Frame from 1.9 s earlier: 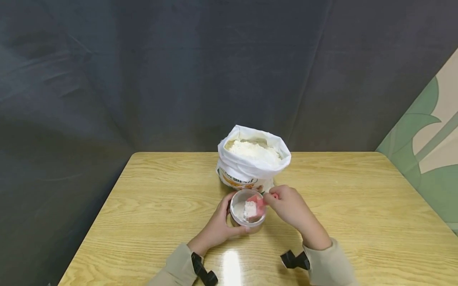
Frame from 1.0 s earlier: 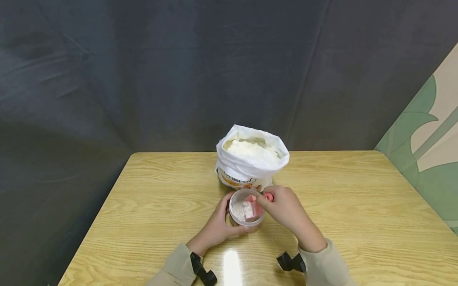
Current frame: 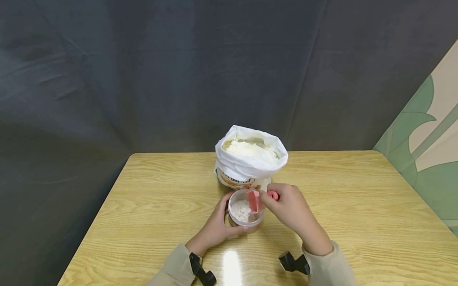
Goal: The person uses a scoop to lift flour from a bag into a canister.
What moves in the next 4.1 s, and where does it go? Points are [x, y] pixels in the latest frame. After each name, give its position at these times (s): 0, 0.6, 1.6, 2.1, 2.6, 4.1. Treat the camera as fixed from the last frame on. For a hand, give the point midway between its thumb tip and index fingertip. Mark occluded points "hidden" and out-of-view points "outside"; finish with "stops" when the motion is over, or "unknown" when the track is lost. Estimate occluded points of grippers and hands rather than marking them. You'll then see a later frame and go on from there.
pink plastic scoop: [258, 199] [262, 197] [266, 195] [271, 189] [278, 180] [269, 157]
right hand: [274, 199] [279, 196] [289, 192] [297, 188] [310, 183] [287, 164]

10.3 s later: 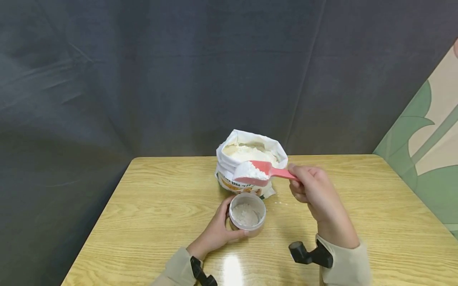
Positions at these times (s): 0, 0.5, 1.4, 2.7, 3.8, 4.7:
pink plastic scoop: [270, 172] [269, 178] [266, 193] [259, 204] stops
right hand: [298, 177] [298, 183] [291, 192] [275, 200] [269, 199] [274, 197]

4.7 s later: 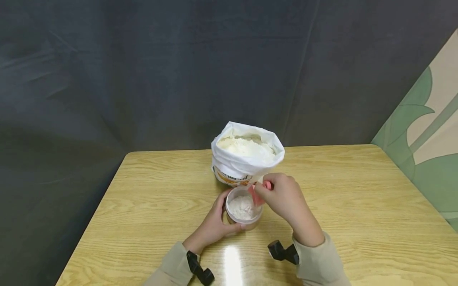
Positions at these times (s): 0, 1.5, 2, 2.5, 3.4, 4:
pink plastic scoop: [257, 195] [263, 187] [279, 179] [297, 149] [279, 145] [267, 146]
right hand: [270, 190] [287, 185] [308, 178] [327, 151] [303, 144] [286, 146]

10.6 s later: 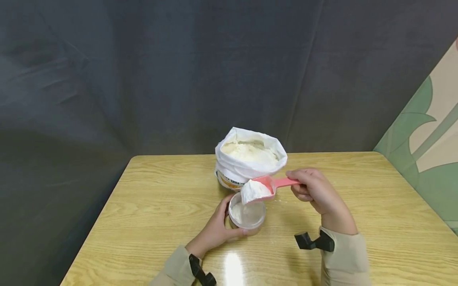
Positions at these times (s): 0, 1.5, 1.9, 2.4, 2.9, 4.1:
pink plastic scoop: [273, 184] [264, 200] [262, 200] [260, 201] [260, 200] [266, 197]
right hand: [295, 181] [281, 195] [279, 196] [275, 197] [276, 196] [284, 192]

